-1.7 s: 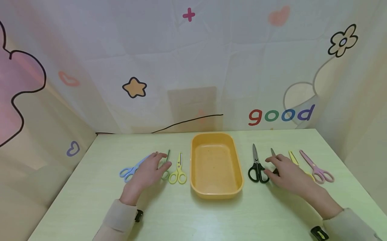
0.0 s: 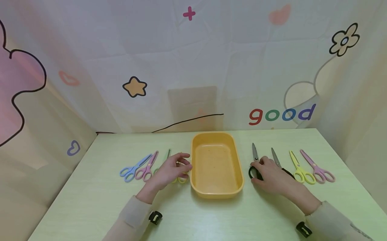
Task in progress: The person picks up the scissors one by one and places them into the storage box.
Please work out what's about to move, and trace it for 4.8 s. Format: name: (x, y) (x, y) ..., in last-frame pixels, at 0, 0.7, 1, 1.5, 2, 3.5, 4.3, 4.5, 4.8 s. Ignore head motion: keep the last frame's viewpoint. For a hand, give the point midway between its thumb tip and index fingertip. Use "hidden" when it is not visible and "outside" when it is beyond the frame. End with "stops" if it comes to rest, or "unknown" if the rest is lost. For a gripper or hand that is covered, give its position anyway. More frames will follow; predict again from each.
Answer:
black-handled scissors: (257, 163) (255, 162) (255, 161) (255, 161) (254, 159) (241, 148) (221, 156) (217, 161) (214, 163)
right hand: (249, 169) (247, 168) (247, 168) (247, 170) (246, 169) (236, 159) (216, 167) (214, 172) (211, 174)

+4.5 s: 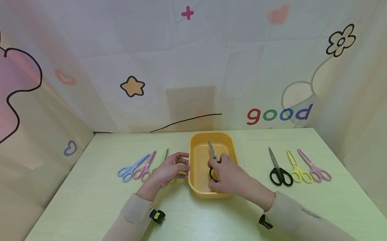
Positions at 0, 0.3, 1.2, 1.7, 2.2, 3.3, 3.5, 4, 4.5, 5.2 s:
black-handled scissors: (215, 161) (212, 163) (205, 165) stops
black-handled scissors: (277, 167) (277, 167) (277, 167) (277, 167) (277, 167) (277, 167) (277, 167) (276, 167) (275, 166) (266, 163)
right hand: (212, 172) (209, 173) (202, 173) (201, 170) (209, 163) (244, 153) (249, 156) (261, 161) (265, 165) (257, 164)

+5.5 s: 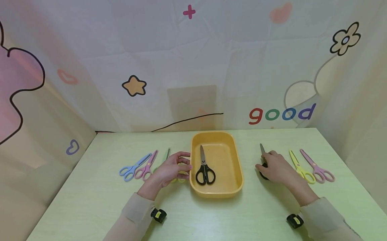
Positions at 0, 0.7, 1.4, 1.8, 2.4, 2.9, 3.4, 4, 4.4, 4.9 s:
black-handled scissors: (267, 162) (267, 162) (267, 162) (267, 162) (270, 158) (268, 154) (260, 150) (247, 149) (238, 148) (225, 152)
right hand: (256, 161) (256, 163) (257, 167) (257, 167) (257, 164) (254, 160) (249, 157) (238, 156) (231, 156) (219, 162)

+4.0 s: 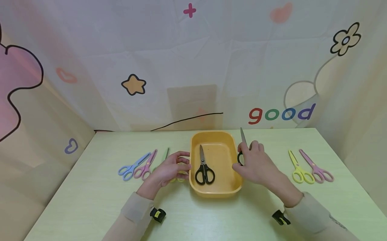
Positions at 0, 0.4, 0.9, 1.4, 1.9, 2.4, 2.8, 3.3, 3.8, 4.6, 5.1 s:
black-handled scissors: (247, 149) (238, 148) (225, 151) (221, 160) (222, 163) stops
right hand: (237, 156) (231, 156) (219, 161) (215, 168) (216, 172) (217, 174) (215, 172) (215, 173) (215, 166) (243, 155) (261, 162)

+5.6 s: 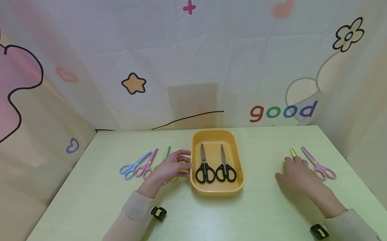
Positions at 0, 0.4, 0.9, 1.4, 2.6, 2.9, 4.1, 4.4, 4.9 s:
yellow scissors: (300, 165) (299, 165) (286, 164) (276, 164) (275, 163) (274, 163) (272, 163) (270, 161) (263, 154)
right hand: (278, 165) (283, 168) (273, 169) (263, 169) (265, 165) (266, 166) (262, 169) (260, 168) (253, 162)

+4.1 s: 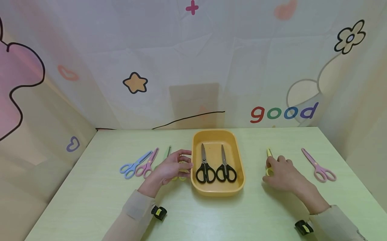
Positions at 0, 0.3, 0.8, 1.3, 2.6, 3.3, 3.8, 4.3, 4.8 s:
yellow scissors: (273, 164) (271, 161) (263, 155) (252, 151) (224, 158) (225, 163) stops
right hand: (262, 170) (260, 168) (253, 163) (243, 160) (220, 167) (219, 170) (219, 170) (217, 164) (228, 156)

